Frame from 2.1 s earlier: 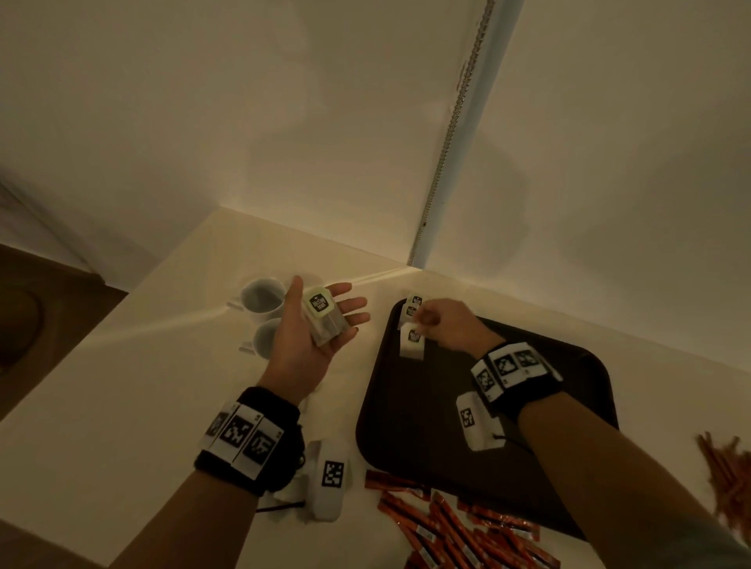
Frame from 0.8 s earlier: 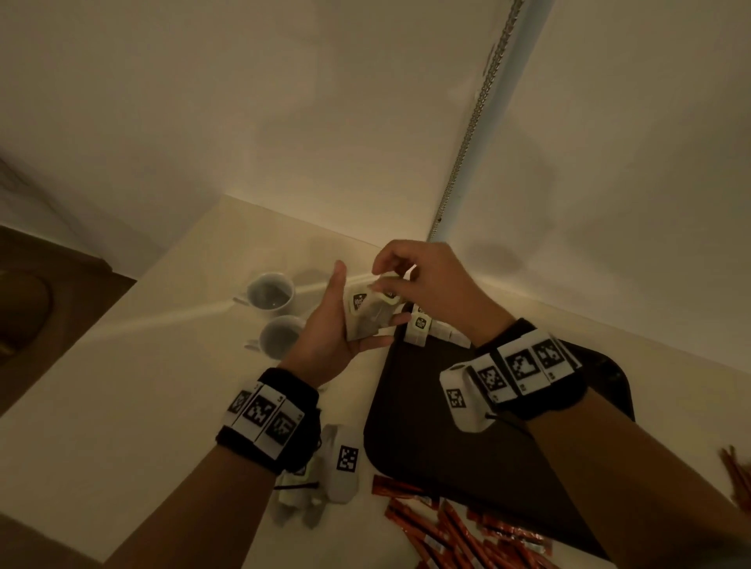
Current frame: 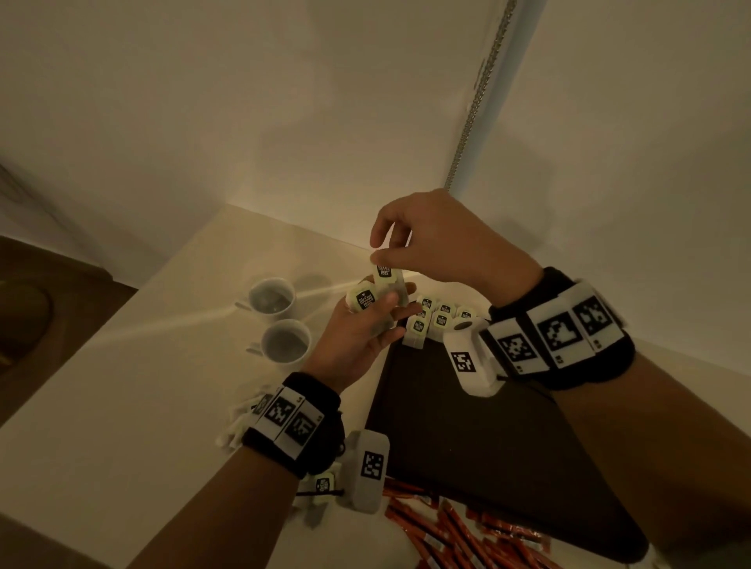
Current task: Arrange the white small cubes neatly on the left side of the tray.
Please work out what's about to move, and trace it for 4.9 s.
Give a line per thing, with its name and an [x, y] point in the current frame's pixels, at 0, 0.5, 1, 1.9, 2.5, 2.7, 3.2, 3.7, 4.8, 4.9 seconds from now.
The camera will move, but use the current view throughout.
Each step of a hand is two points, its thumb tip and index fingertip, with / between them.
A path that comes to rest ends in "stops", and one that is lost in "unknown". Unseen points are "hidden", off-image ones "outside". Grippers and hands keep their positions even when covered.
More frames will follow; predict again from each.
white tea bag with dark label: [388, 283] [390, 276] [392, 256] [441, 350] [436, 341] stops
white tea bag with dark label: [364, 302] [357, 297] [353, 295] [344, 307] [361, 311] [379, 309] [392, 258] [388, 257] [429, 287] [444, 287]
left hand: [399, 283]/[400, 274] [390, 278]/[396, 271] [389, 278]/[390, 265] [302, 270]/[363, 269] [320, 269]/[374, 275] [340, 259]/[395, 265] [412, 277]/[414, 259] [422, 278]/[423, 261] [428, 299]/[427, 278] [417, 307]/[414, 282]
right hand: [370, 253]/[373, 244] [374, 247]/[375, 235] [388, 234]/[393, 232] [447, 339]/[448, 335] [421, 289]/[424, 289] [374, 286]/[374, 281] [376, 230]/[387, 228] [378, 213]/[398, 229] [424, 256]/[428, 256] [447, 265]/[446, 262]

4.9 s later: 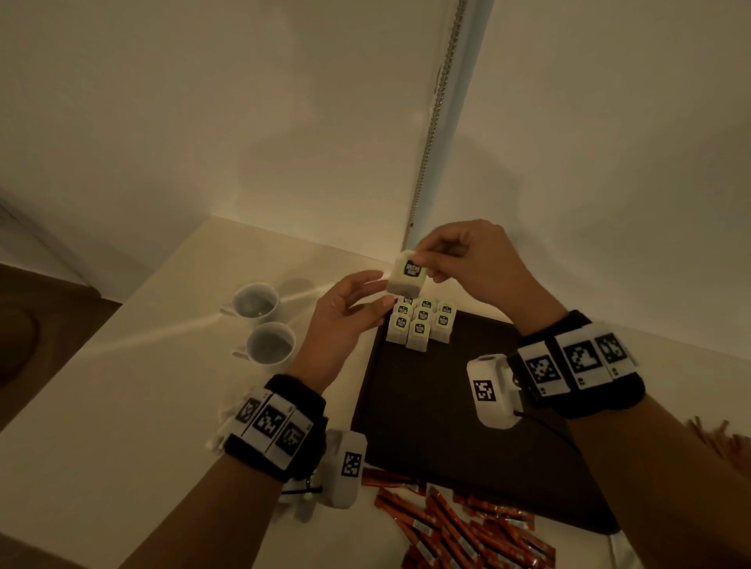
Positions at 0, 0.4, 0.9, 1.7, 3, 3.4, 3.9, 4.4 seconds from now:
white tea bag with dark label: [408, 276] [445, 357] [440, 339] stops
white tea bag with dark label: hidden hidden hidden hidden [307, 326] [290, 354] [250, 360] [257, 367]
left hand: [389, 298]/[386, 276] [283, 392]/[292, 382] [206, 471]/[221, 462] [184, 505]/[203, 495] [296, 362]/[323, 371] [288, 358]/[309, 347] [248, 354]/[258, 344] [263, 364]/[277, 342]
right hand: [414, 257]/[413, 254] [449, 344]/[449, 344] [448, 327]/[448, 327] [282, 414]/[295, 370] [302, 339]/[295, 321] [287, 338]/[275, 334] [314, 434]/[314, 417] [324, 478]/[326, 472]

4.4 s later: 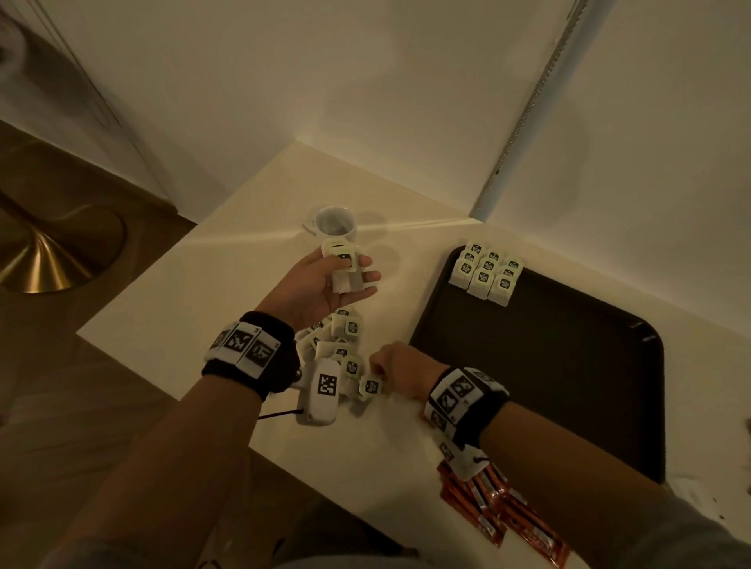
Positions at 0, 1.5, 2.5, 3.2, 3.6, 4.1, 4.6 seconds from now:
white tea bag with dark label: [345, 267] [455, 228] [461, 227] [416, 232] [408, 224] [410, 229] [441, 220]
white tea bag with dark label: [374, 386] [502, 201] [494, 199] [485, 246] [454, 293] [457, 284] [473, 265]
left hand: [351, 265]/[364, 250] [491, 225]/[495, 215] [493, 214]/[503, 213] [414, 194]/[437, 210] [386, 181]/[434, 208] [384, 189]/[437, 219] [412, 178]/[465, 200]
right hand: [381, 381]/[382, 378] [506, 171]/[519, 170] [493, 170]/[490, 158] [493, 233]/[493, 231] [462, 280]/[463, 279] [466, 271]/[467, 269] [435, 220]/[436, 199]

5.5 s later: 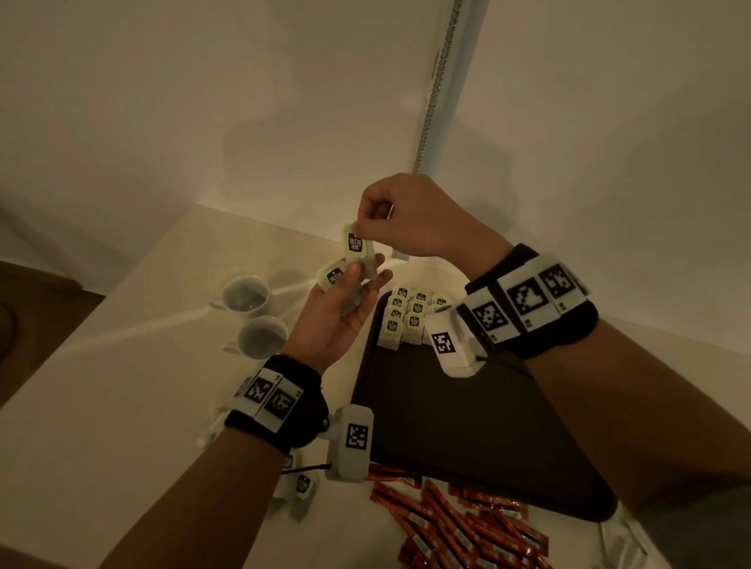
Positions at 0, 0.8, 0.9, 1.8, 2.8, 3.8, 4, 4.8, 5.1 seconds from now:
white tea bag with dark label: [334, 278] [337, 283] [335, 283] [362, 286] [341, 291] [363, 289] [372, 263] [379, 254] [397, 256]
white tea bag with dark label: [359, 251] [361, 250] [363, 251] [385, 265] [415, 342] stops
left hand: [354, 265]/[371, 255] [362, 270]/[372, 259] [363, 271]/[372, 259] [375, 270]/[379, 252] [325, 261]/[355, 262] [321, 247]/[384, 264] [378, 272]/[383, 259] [374, 272]/[384, 262] [374, 277]/[380, 262]
right hand: [353, 224]/[361, 229] [357, 224]/[364, 228] [360, 224]/[367, 230] [391, 243]/[385, 241] [420, 326]/[416, 322] [351, 270]/[352, 269] [357, 242]/[360, 245] [376, 225]/[380, 227] [393, 230]/[397, 232]

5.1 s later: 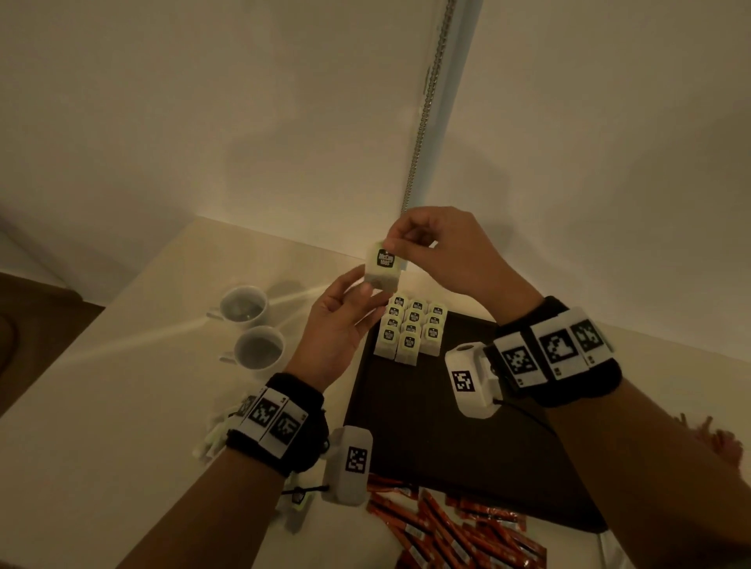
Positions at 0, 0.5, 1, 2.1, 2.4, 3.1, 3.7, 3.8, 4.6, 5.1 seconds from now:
white tea bag with dark label: [384, 267] [433, 367] [428, 353] stops
white tea bag with dark label: hidden hidden [270, 423] [251, 455] [230, 425] [213, 409] [196, 394] [196, 392] [332, 325] [358, 313]
white tea bag with dark label: hidden [282, 486] [282, 486] [282, 486] [282, 486] [286, 486] [286, 483] [286, 484] [358, 304] [386, 291]
left hand: [366, 287]/[372, 272] [242, 417]/[256, 410] [183, 493]/[201, 486] [151, 549]/[173, 539] [174, 427]/[209, 431] [205, 377]/[238, 387] [217, 371]/[223, 379] [220, 370]/[221, 381] [368, 315]/[373, 307] [393, 307]/[403, 300]
right hand: [384, 241]/[388, 243] [439, 354]/[436, 350] [435, 337]/[437, 334] [254, 470]/[253, 457] [233, 440]/[226, 427] [283, 513]/[292, 462] [285, 498]/[291, 456] [289, 476]/[293, 452] [333, 274]/[353, 271] [367, 257]/[373, 250]

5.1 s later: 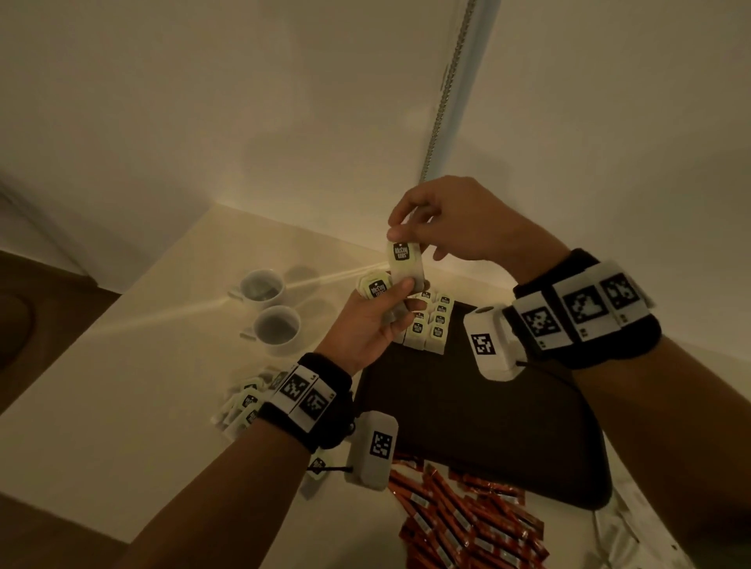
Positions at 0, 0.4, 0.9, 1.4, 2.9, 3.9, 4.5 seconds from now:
white tea bag with dark label: [375, 287] [373, 285] [370, 280] [373, 281] [342, 297] [335, 303] [375, 268]
white tea bag with dark label: [405, 263] [408, 262] [403, 255] [410, 256] [410, 292] [391, 332] [391, 332]
left hand: [409, 281]/[418, 275] [405, 278]/[409, 271] [402, 269]/[407, 264] [413, 275]/[415, 262] [326, 262]/[359, 270] [307, 263]/[360, 282] [375, 285]/[381, 273]
right hand: [388, 233]/[393, 227] [408, 250]/[410, 239] [411, 258]/[400, 205] [403, 237]/[405, 232] [419, 283]/[416, 279] [383, 280]/[380, 274] [372, 242]/[369, 243]

